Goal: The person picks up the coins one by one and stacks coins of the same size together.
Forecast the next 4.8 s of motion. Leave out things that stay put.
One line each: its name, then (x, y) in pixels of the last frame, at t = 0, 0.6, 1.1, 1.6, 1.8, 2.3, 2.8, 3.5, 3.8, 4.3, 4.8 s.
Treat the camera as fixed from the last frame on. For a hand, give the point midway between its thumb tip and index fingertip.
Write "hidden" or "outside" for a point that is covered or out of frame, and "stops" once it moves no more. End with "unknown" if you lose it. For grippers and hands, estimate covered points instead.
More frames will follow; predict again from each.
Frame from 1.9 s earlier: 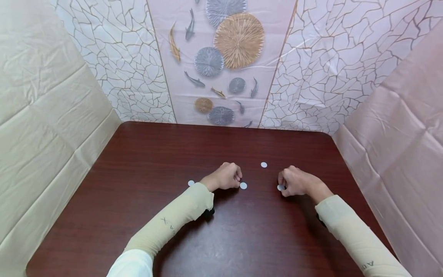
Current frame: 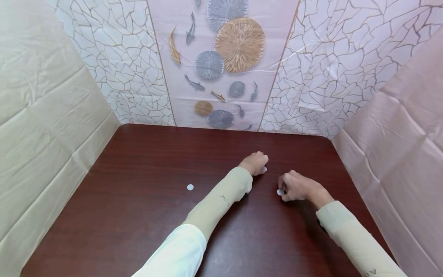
small silver coin: (264, 169) hidden hidden hidden hidden hidden hidden (268, 178) (269, 180) (271, 185) (275, 188)
left hand: (268, 168) (269, 167) (270, 168) (270, 170) (271, 171) (271, 171) (270, 171) (271, 179) (272, 181) (274, 186) (279, 190)

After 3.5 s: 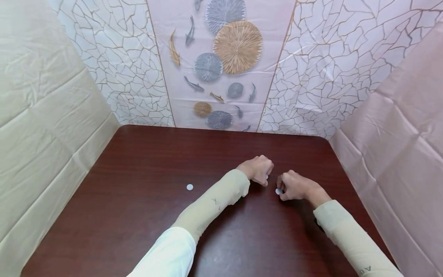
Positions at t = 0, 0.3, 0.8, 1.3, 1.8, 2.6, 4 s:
small silver coin: (267, 177) (267, 179) (269, 184) (273, 188) (276, 189) stops
left hand: (269, 178) (270, 180) (273, 185) (277, 189) stops

